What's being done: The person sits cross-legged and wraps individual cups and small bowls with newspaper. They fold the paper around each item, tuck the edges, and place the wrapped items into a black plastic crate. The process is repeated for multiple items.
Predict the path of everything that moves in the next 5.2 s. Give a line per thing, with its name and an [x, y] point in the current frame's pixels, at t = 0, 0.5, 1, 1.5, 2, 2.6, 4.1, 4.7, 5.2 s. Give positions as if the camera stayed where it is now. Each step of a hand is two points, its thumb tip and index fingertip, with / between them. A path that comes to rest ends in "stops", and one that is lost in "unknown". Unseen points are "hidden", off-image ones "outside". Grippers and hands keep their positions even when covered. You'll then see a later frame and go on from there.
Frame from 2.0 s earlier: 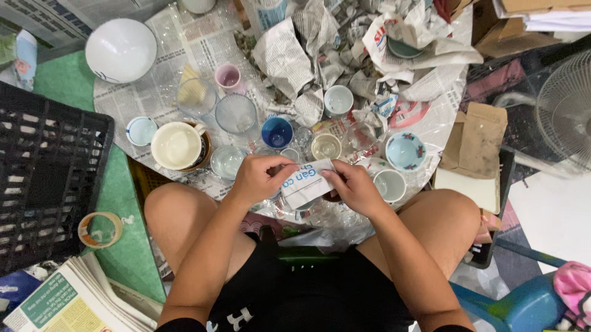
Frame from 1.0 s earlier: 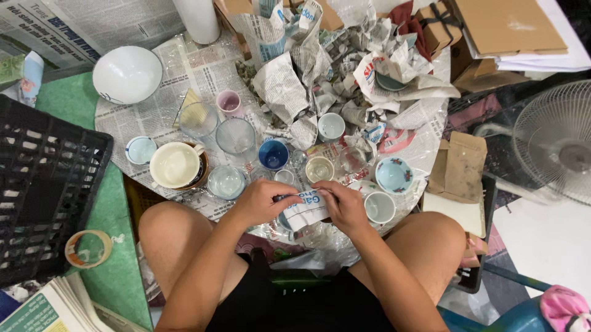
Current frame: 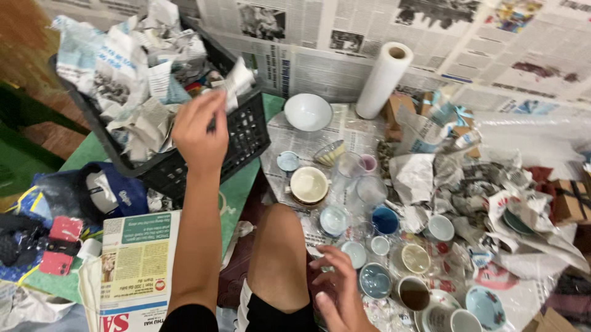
small folded newspaper piece with blue lettering: [236, 83] [238, 93] [218, 80] [218, 80] hidden hidden hidden hidden hidden
newspaper sheet with red masthead and green panel: [413, 219] [413, 219] [413, 219] [413, 219] [411, 214] [412, 213] [408, 253] [420, 249] [421, 250]
left hand: [222, 106]/[224, 98] [254, 97]/[234, 111] [337, 141]/[338, 124] [411, 237]/[423, 229] [417, 263]/[439, 254] [415, 265]/[439, 259] [398, 234]/[414, 237] [411, 248]/[417, 226] [411, 250]/[416, 230]
right hand: [320, 292]/[329, 255] [296, 291]/[304, 256] [336, 269]/[341, 242] [423, 241]/[425, 227] [413, 230]/[412, 201] [417, 234]/[418, 202] [423, 285]/[431, 271] [444, 274]/[444, 269] [431, 266]/[441, 259]

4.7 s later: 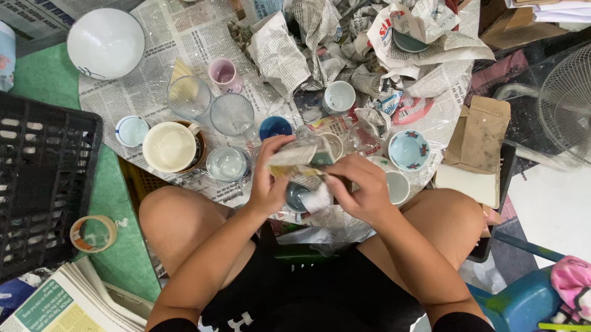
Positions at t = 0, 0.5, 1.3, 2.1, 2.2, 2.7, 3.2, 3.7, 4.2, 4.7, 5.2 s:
newspaper sheet with red masthead and green panel: [301, 164] [307, 161] [309, 150] [305, 147] [292, 139] [264, 133] [274, 138] [286, 149] [292, 158] [297, 192] [327, 196]
small white cup with floral pattern: hidden hidden [318, 159] [315, 168] [311, 169] [362, 143] [407, 174] [393, 188] [388, 189] [394, 189] [401, 190]
left hand: [291, 169]/[288, 140] [292, 171]/[288, 145] [280, 158]/[287, 148] [277, 155]/[285, 148] [268, 150]/[279, 150] [233, 143]/[243, 134] [243, 144]/[248, 132] [257, 152]/[261, 139] [261, 156]/[267, 148] [284, 173]/[285, 163] [306, 198]/[301, 148]
right hand: [333, 177]/[331, 171] [326, 169]/[333, 155] [316, 165]/[323, 152] [318, 184]/[327, 150] [320, 187]/[326, 153] [364, 161]/[373, 123] [396, 192]/[401, 153] [387, 207]/[390, 173] [380, 211]/[388, 172] [349, 208]/[351, 150] [353, 201]/[352, 168]

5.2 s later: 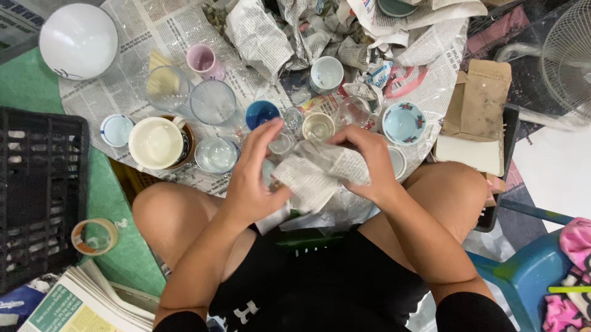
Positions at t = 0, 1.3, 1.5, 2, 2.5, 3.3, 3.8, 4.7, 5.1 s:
newspaper sheet with red masthead and green panel: [312, 175] [280, 153] [267, 162] [249, 152] [255, 170] [265, 152] [262, 157] [304, 189] [316, 191]
left hand: [292, 179]/[281, 128] [238, 131]/[240, 130] [219, 135]/[226, 133] [187, 128]/[184, 123] [258, 145]/[261, 141] [219, 137]/[216, 126] [193, 135]/[189, 125] [228, 125]/[234, 127] [248, 141]/[247, 121]
right hand: [342, 178]/[337, 144] [327, 137]/[358, 84] [310, 167]/[324, 106] [321, 154]/[320, 126] [288, 196]/[310, 125] [336, 151]/[336, 128] [343, 137]/[345, 124] [342, 131]/[341, 129] [366, 112]/[367, 119]

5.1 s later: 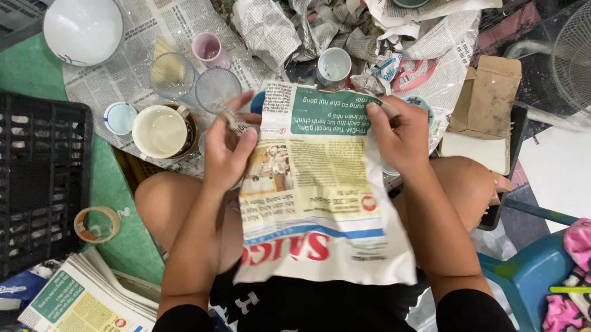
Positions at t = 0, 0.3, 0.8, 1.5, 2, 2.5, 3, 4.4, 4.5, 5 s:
newspaper sheet with red masthead and green panel: [319, 184] [337, 173] [294, 117] [305, 152] [303, 150] [311, 180] [322, 162] [290, 124] [290, 124] [307, 146]
left hand: [251, 131]/[251, 111] [276, 153]/[276, 135] [249, 136]/[252, 125] [232, 129]/[240, 122] [221, 126]/[239, 122] [295, 166]/[292, 155] [280, 146]/[274, 142] [272, 125]/[271, 119] [271, 126]/[271, 118] [266, 136]/[272, 125]
right hand: [373, 106]/[373, 113] [375, 101]/[384, 78] [357, 106]/[360, 104] [374, 117]/[369, 101] [383, 124]/[369, 114] [330, 164]/[333, 137] [362, 119]/[361, 113] [322, 133]/[339, 90] [322, 137]/[322, 110] [335, 134]/[332, 119]

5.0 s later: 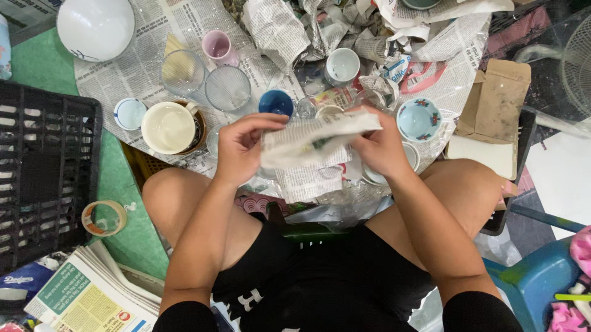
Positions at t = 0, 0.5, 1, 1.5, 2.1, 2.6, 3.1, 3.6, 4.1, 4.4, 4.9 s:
newspaper sheet with red masthead and green panel: [314, 148] [317, 147] [316, 159] [313, 169] [302, 133] [306, 129] [317, 146] [317, 147] [308, 169] [311, 163] [313, 164]
left hand: [274, 137]/[279, 126] [265, 146]/[286, 149] [296, 157]/[293, 135] [296, 158]/[295, 147] [283, 130]/[280, 127] [287, 132]/[284, 129] [271, 143]/[288, 143] [278, 154]/[294, 142] [295, 160]/[289, 156] [298, 157]/[292, 151] [303, 163]/[296, 152]
right hand: [342, 135]/[340, 121] [364, 117]/[353, 97] [334, 143]/[338, 117] [333, 155]/[324, 142] [319, 157]/[327, 114] [317, 145]/[320, 124] [341, 136]/[338, 136] [328, 141]/[340, 117] [322, 163]/[328, 132] [325, 151]/[323, 137] [329, 150]/[327, 140]

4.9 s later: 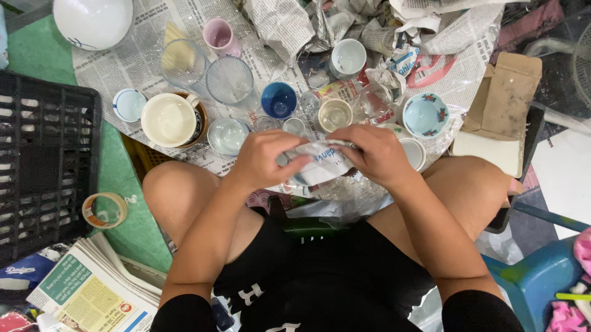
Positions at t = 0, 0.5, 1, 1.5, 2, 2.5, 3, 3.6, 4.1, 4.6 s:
newspaper sheet with red masthead and green panel: [319, 160] [318, 159] [255, 162] outside outside outside hidden hidden hidden hidden
crumpled newspaper bundle: [281, 25] [281, 25] [281, 25] [281, 25] [281, 25] [281, 25] [281, 25] [281, 25] [269, 5] [269, 8]
left hand: [309, 158]/[302, 147] [311, 159]/[305, 149] [234, 163]/[233, 153] outside outside outside [173, 155]/[178, 128] [284, 135]/[283, 115] [284, 135]/[281, 109] [286, 133]/[286, 109]
right hand: [336, 146]/[334, 136] [333, 150]/[330, 139] [306, 152]/[309, 102] [161, 261]/[120, 228] [158, 278]/[120, 247] [152, 283]/[116, 252] [202, 211]/[184, 174] [278, 78]/[278, 44] [283, 56]/outside [280, 58]/[275, 5]

